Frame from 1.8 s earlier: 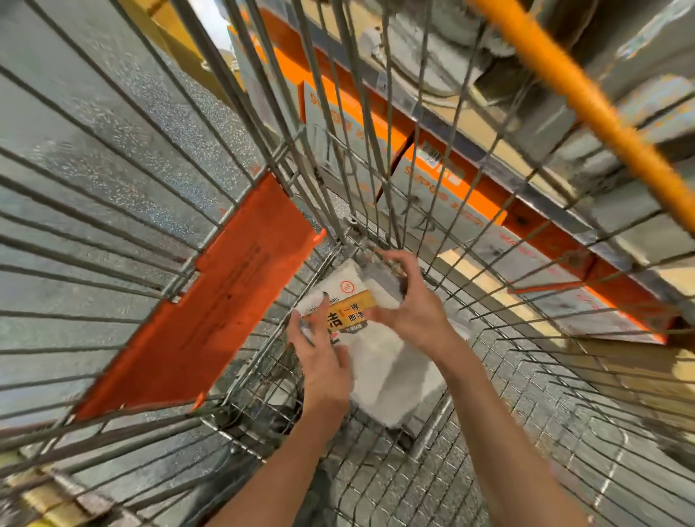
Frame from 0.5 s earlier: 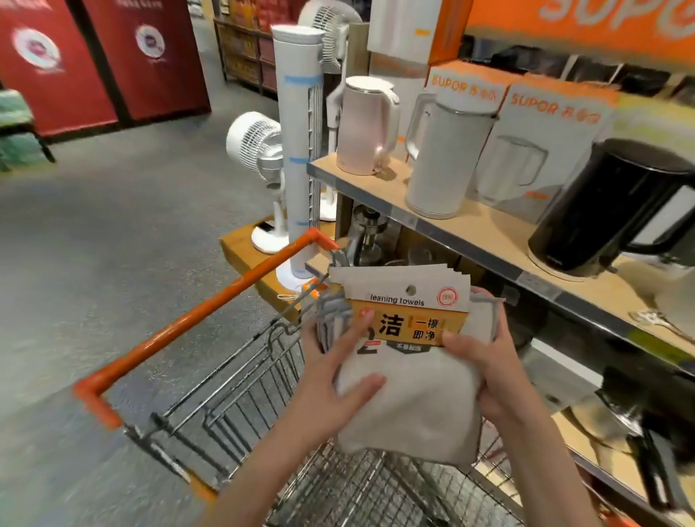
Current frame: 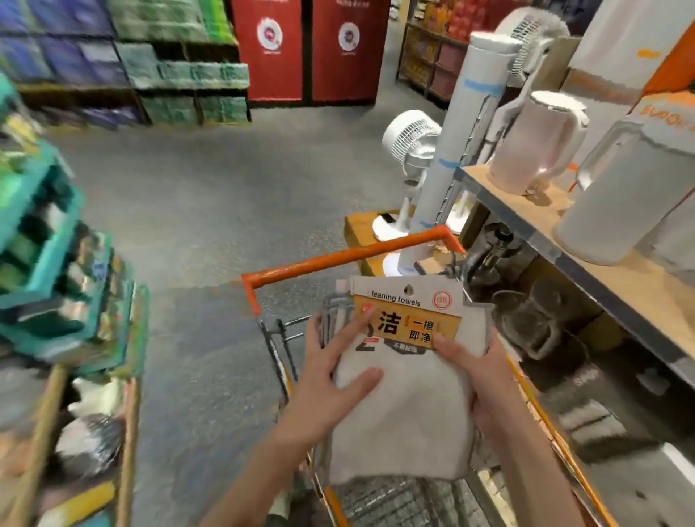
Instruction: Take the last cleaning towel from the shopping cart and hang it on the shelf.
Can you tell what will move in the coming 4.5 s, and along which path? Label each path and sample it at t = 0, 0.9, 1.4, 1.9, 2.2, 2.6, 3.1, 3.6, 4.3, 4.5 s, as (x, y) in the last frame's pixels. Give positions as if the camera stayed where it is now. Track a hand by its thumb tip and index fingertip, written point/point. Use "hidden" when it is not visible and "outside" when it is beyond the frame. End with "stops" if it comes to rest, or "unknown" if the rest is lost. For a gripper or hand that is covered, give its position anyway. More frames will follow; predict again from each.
white cleaning towel packs: (402, 386) outside outside outside outside outside outside outside outside outside
left hand: (385, 370)/(373, 311) outside outside outside outside outside outside outside outside outside
right hand: (431, 347)/(449, 310) outside outside outside outside outside outside outside outside outside

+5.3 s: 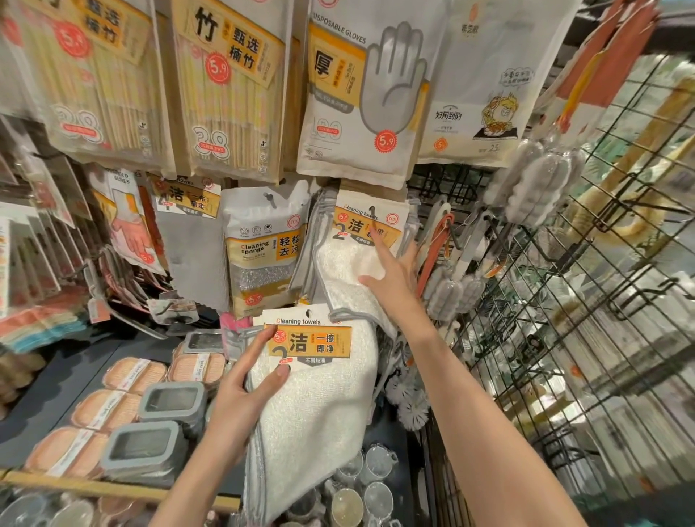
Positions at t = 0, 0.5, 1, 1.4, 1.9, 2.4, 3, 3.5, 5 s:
white cleaning towel packs: (309, 402) (305, 408) (306, 427) (287, 440) (259, 451) (260, 447) (248, 413) (254, 397) (272, 382)
white cleaning towel pack: (361, 266) (355, 265) (345, 265) (345, 265) (345, 265) (345, 265) (345, 265) (345, 265) hidden
white cleaning towel pack: hidden hidden hidden hidden hidden (249, 450) (299, 371) (314, 342) (351, 284)
left hand: (291, 369)/(274, 324) (283, 376)/(264, 329) (289, 395)/(270, 344) (263, 415)/(242, 363) (239, 423)/(218, 372) (251, 402)/(195, 339) (270, 355)/(250, 322) (277, 345)/(255, 315) (268, 343)/(242, 314)
right hand: (363, 276)/(372, 225) (362, 288)/(366, 261) (320, 354)/(336, 303) (302, 369)/(324, 304) (279, 380)/(288, 338) (294, 354)/(316, 338) (329, 298)/(351, 284) (348, 275)/(367, 259) (389, 232)/(390, 228)

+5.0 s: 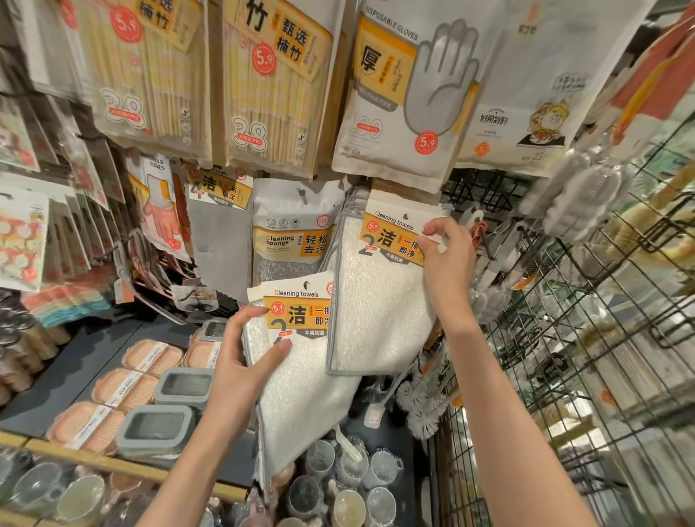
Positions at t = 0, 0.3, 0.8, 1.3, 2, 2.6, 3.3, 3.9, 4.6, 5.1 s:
white cleaning towel packs: (295, 380) (298, 379) (299, 373) (283, 382) (288, 394) (252, 393) (256, 382) (283, 363) (291, 364) (284, 364)
white cleaning towel pack: (382, 288) (384, 292) (386, 276) (383, 267) (384, 260) (384, 260) (384, 260) (384, 260) hidden hidden
white cleaning towel pack: hidden hidden hidden hidden (282, 402) (308, 376) (329, 354) (365, 303) (378, 287) (384, 279)
left hand: (293, 341)/(270, 309) (292, 343)/(271, 312) (285, 345)/(263, 312) (262, 354)/(238, 316) (268, 364)/(241, 325) (282, 352)/(267, 323) (267, 349)/(253, 327) (279, 335)/(258, 312) (274, 337)/(259, 315) (264, 340)/(248, 317)
right hand: (421, 237)/(422, 234) (419, 241)/(418, 234) (401, 251)/(412, 221) (391, 272)/(397, 241) (310, 334)/(333, 303) (349, 305)/(375, 289) (371, 284)/(396, 265) (404, 250)/(428, 228) (418, 238)/(446, 218) (404, 244)/(417, 235)

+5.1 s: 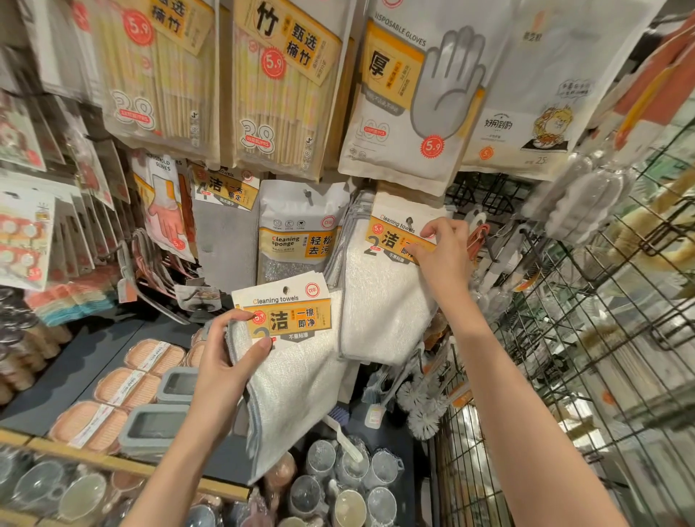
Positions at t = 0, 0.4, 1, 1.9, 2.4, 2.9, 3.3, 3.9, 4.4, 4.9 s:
white cleaning towel packs: (291, 364) (277, 363) (245, 371) (268, 385) (238, 384) (258, 375) (281, 362) (288, 355) stops
white cleaning towel pack: (391, 280) (390, 271) (380, 263) (380, 263) (380, 263) (380, 263) (380, 263) hidden hidden hidden
white cleaning towel pack: hidden hidden hidden (275, 381) (304, 362) (340, 342) (379, 309) (393, 287) (396, 279) (392, 274)
left hand: (272, 340)/(256, 317) (247, 338)/(230, 315) (223, 342)/(208, 318) (258, 350)/(235, 314) (259, 337)/(238, 316) (267, 339)/(248, 308) (272, 336)/(255, 304) (267, 329)/(248, 300) (268, 331)/(248, 300) (261, 337)/(244, 304)
right hand: (409, 245)/(421, 236) (405, 246)/(421, 234) (297, 294)/(311, 276) (304, 318)/(323, 288) (335, 301)/(357, 276) (375, 286)/(393, 263) (421, 259)/(441, 236) (430, 249)/(454, 226) (429, 244)/(429, 235) (409, 255)/(421, 229)

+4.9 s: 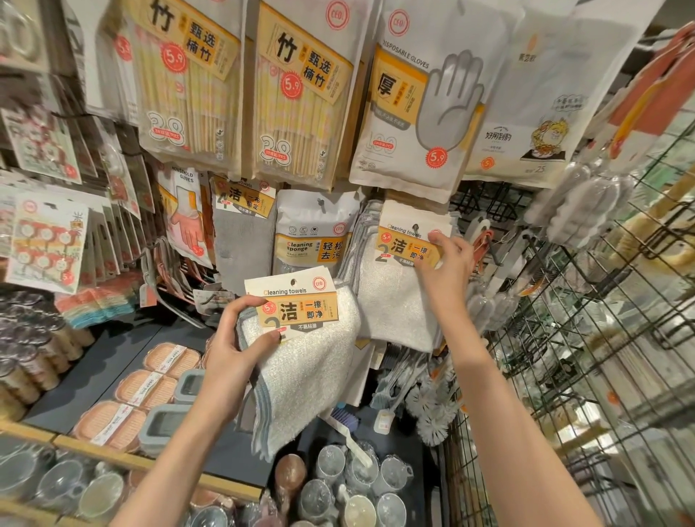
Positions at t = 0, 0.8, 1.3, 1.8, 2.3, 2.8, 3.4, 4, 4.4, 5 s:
white cleaning towel packs: (302, 353) (298, 363) (295, 368) (270, 363) (290, 347) (298, 337) (301, 341) (302, 351) (295, 358) (259, 347)
white cleaning towel pack: hidden hidden (303, 368) (343, 339) (386, 305) (400, 277) (402, 281) (405, 266) stops
white cleaning towel pack: hidden hidden hidden hidden hidden hidden hidden hidden (301, 354) (328, 347)
left hand: (278, 333)/(264, 303) (280, 342)/(258, 295) (284, 337)/(270, 311) (276, 339)/(259, 318) (278, 331)/(263, 307) (281, 322)/(265, 298) (283, 326)/(252, 278) (284, 334)/(253, 287) (284, 335)/(249, 288) (260, 322)/(244, 284)
right hand: (416, 259)/(427, 235) (323, 303)/(334, 271) (329, 312)/(346, 281) (377, 287)/(396, 265) (424, 258)/(444, 234) (434, 249)/(452, 232) (415, 260)/(422, 239) (347, 290)/(357, 266) (323, 307)/(338, 281) (366, 300)/(377, 286)

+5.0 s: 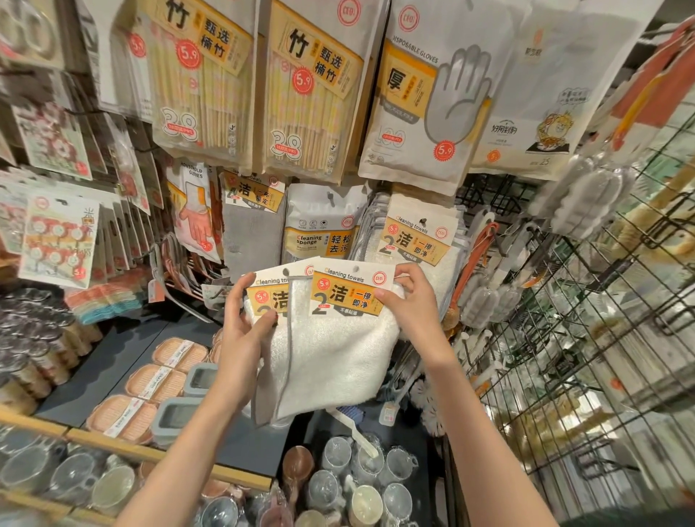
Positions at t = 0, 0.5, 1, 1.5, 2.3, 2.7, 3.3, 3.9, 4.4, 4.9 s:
white cleaning towel packs: (274, 337) (295, 332) (297, 329) (299, 328) (308, 336) (312, 336) (357, 325) (403, 278) stops
white cleaning towel pack: (342, 335) (390, 293) (405, 273) (404, 271) (405, 269) (415, 250) (415, 250) (415, 250) hidden hidden
left hand: (274, 312)/(258, 276) (276, 312)/(257, 274) (272, 311)/(254, 274) (272, 310)/(256, 273) (280, 319)/(263, 280) (290, 321)/(271, 280) (343, 306)/(336, 272) (393, 262)/(397, 217) (394, 254)/(393, 211) (392, 258)/(394, 211)
right hand: (376, 291)/(387, 277) (428, 255)/(444, 241) (438, 246)/(454, 235) (441, 241)/(440, 234) (417, 258)/(429, 241) (356, 286)/(366, 256) (396, 300)/(388, 272) (440, 253)/(445, 224) (441, 248)/(444, 224) (425, 265)/(444, 225)

